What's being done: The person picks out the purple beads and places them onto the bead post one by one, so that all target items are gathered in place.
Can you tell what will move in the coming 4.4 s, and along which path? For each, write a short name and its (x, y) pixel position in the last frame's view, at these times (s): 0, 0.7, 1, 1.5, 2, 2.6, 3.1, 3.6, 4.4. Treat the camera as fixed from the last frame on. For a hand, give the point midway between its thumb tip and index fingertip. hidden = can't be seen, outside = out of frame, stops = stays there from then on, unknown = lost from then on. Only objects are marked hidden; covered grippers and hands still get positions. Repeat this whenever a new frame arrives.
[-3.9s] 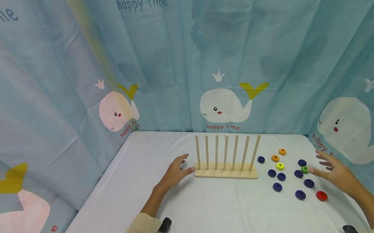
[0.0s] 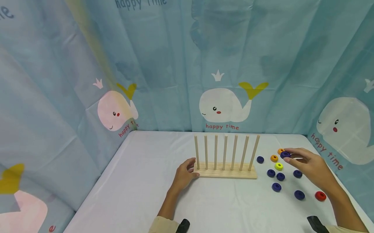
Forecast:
purple bead: (285, 155) (275, 149) (268, 146) (258, 143) (250, 140) (239, 138) (232, 137) (224, 136) (213, 133)
right hand: (283, 156) (274, 150) (267, 147) (257, 145) (248, 142) (238, 140) (230, 138) (221, 138) (210, 135)

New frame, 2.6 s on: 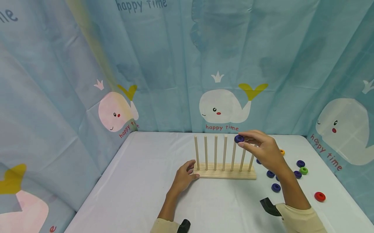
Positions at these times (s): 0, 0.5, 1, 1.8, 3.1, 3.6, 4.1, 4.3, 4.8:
purple bead: (239, 138) (232, 137) (224, 136) (213, 134) (201, 135) (199, 135) (197, 135) (196, 135) (198, 168)
right hand: (237, 140) (229, 139) (221, 139) (210, 135) (198, 136) (196, 136) stops

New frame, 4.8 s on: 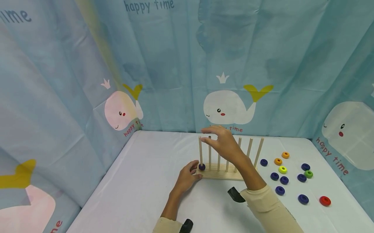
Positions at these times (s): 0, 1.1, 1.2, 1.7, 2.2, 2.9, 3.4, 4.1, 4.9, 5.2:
right hand: (198, 136) (225, 137) (228, 138) (246, 145) (263, 148) (281, 148) (294, 151) (307, 159) (308, 164) (306, 164)

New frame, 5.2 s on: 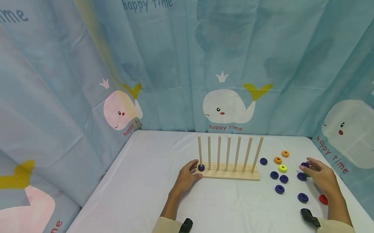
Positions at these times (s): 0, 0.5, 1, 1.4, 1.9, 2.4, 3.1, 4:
purple bead: (305, 165) (302, 167) (302, 165) (302, 160) (299, 154) (291, 150) (282, 146) (275, 135)
right hand: (306, 163) (303, 166) (303, 165) (304, 159) (301, 154) (291, 149) (280, 146) (273, 135)

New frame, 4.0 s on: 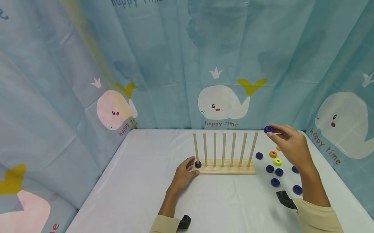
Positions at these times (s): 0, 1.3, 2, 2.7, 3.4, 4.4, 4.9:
purple bead: (269, 130) (239, 128) (223, 128) (210, 130) (201, 132) (196, 132) (198, 162)
right hand: (268, 130) (237, 129) (220, 130) (206, 131) (198, 133) (192, 133) (192, 133)

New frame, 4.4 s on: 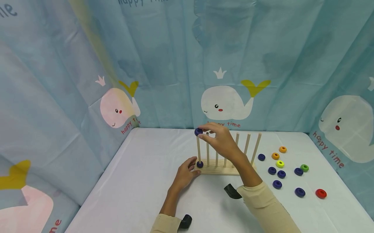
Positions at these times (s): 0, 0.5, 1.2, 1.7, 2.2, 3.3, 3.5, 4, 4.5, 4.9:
purple bead: (199, 132) (200, 162) stops
right hand: (195, 133) (196, 133) (206, 130) (221, 131) (237, 134) (273, 144) (278, 144) (288, 148) (294, 154) (294, 158)

